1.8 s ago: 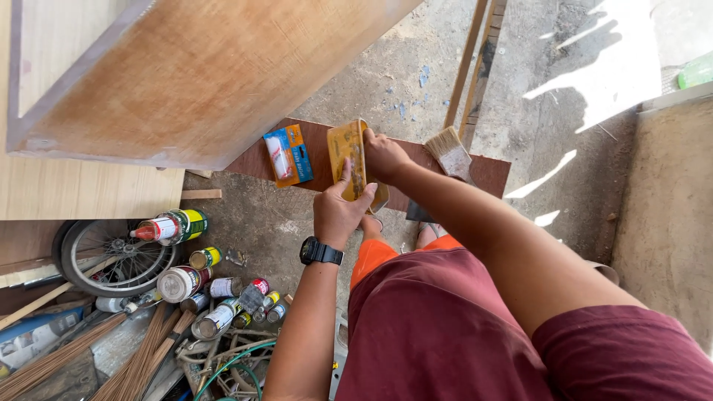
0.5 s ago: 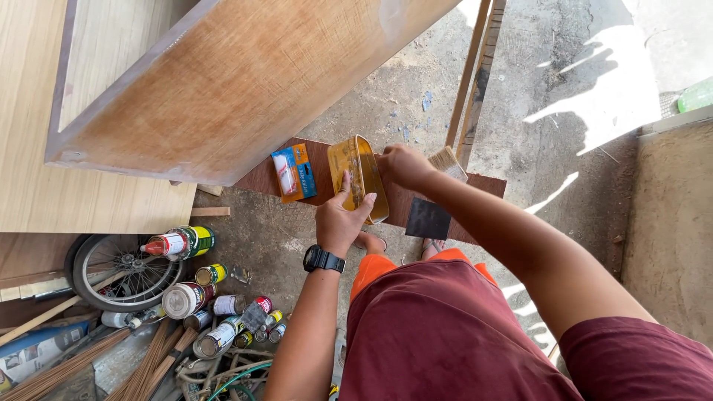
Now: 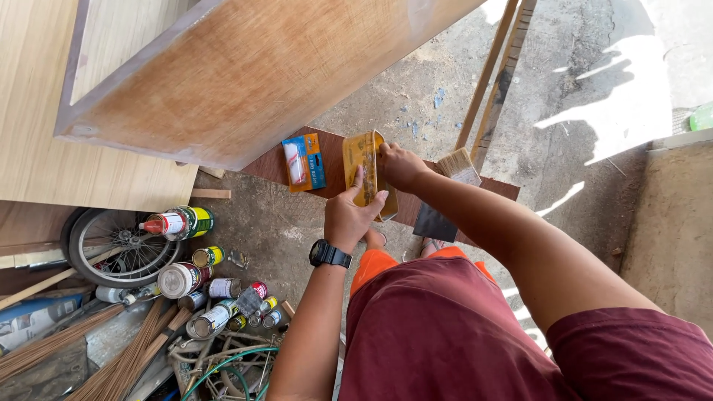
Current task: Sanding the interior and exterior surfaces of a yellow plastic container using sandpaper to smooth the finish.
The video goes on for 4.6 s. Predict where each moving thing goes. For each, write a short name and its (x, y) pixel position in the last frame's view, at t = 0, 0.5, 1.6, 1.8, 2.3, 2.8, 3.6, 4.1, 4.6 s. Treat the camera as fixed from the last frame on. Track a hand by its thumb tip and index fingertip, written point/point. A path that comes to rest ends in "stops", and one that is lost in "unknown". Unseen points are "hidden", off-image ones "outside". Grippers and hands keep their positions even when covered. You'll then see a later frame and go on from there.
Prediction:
right hand: (382, 167)/(386, 166) (389, 148)/(391, 147) (390, 164)/(391, 163) (387, 165)/(389, 165) (390, 150)/(390, 149) (387, 165)/(383, 165) (386, 167)/(385, 171) (385, 178)/(389, 182) (390, 187)/(391, 190)

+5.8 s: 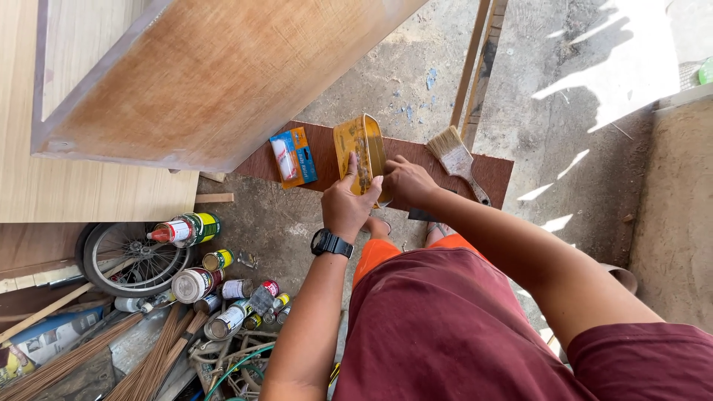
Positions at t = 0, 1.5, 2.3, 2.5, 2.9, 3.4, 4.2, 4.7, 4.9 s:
right hand: (388, 193)/(392, 193) (385, 159)/(389, 159) (390, 142)/(392, 140) (389, 149)/(387, 147) (386, 145)/(390, 143) (384, 147)/(388, 141) (378, 133)/(383, 129) stops

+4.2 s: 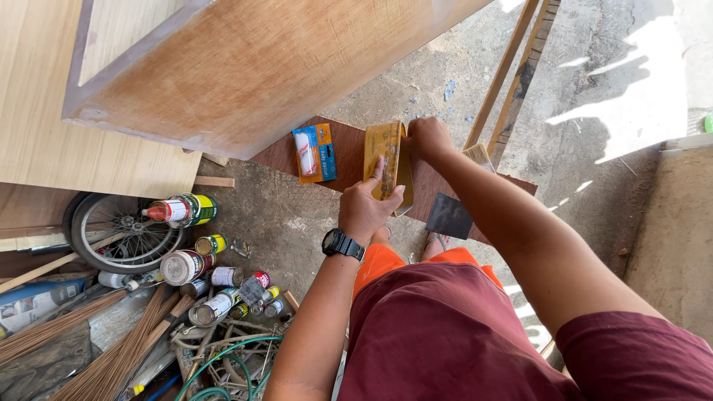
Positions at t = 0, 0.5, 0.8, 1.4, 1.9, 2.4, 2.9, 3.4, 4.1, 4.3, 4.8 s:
left hand: (402, 191)/(383, 157) (402, 188)/(383, 155) (401, 187)/(382, 154) (388, 187)/(366, 156) (386, 188)/(364, 156) (392, 182)/(375, 147) (386, 183)/(378, 150) (388, 183)/(377, 149) (384, 178)/(374, 145) stops
right hand: (402, 138)/(407, 134) (405, 136)/(408, 135) (406, 137)/(409, 136) (440, 121)/(437, 124) (438, 128)/(434, 133) (431, 137)/(436, 142) (385, 188)/(391, 194) (378, 197)/(384, 201) (382, 184)/(390, 187) stops

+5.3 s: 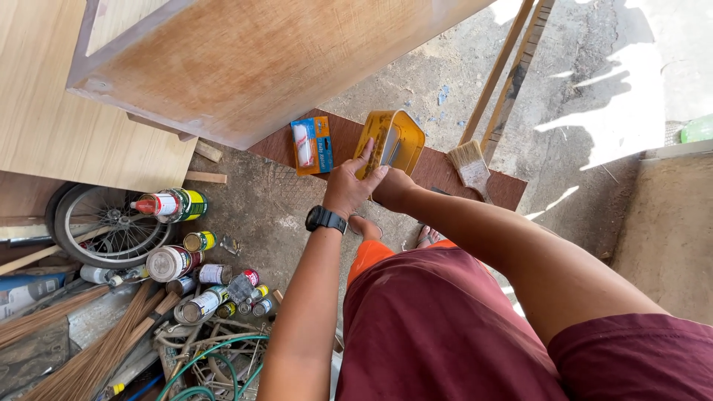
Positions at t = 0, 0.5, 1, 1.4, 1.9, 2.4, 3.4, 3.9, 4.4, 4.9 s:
left hand: (386, 170)/(373, 140) (396, 175)/(383, 143) (398, 177)/(384, 145) (401, 177)/(386, 144) (401, 175)/(386, 143) (390, 165)/(367, 139) (410, 173)/(389, 143) (409, 175)/(390, 147) (409, 169)/(388, 140) (408, 171)/(385, 141)
right hand: (376, 184)/(381, 187) (380, 177)/(384, 180) (386, 164)/(389, 168) (385, 168)/(386, 169) (385, 152)/(390, 154) (418, 136)/(417, 137) (393, 178)/(394, 181) (388, 158)/(386, 160) (385, 143)/(384, 140) (435, 119)/(442, 101)

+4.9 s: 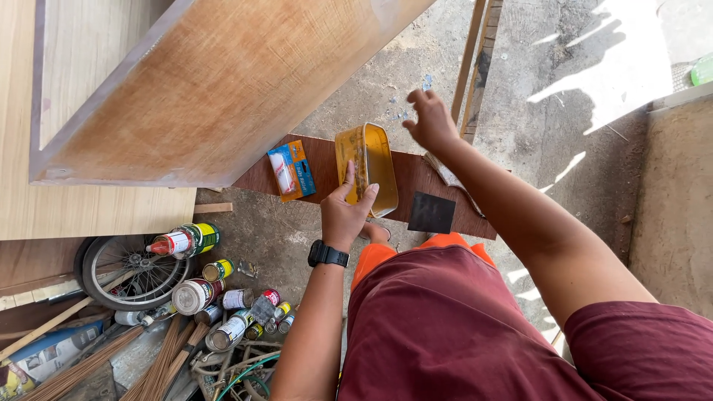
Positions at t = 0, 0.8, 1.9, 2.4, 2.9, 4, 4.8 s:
right hand: (406, 123)/(410, 104) (369, 160)/(373, 161) (373, 151)/(365, 152) (371, 155)/(369, 158) (371, 159)/(370, 163) (372, 193)/(378, 191) (423, 130)/(417, 117)

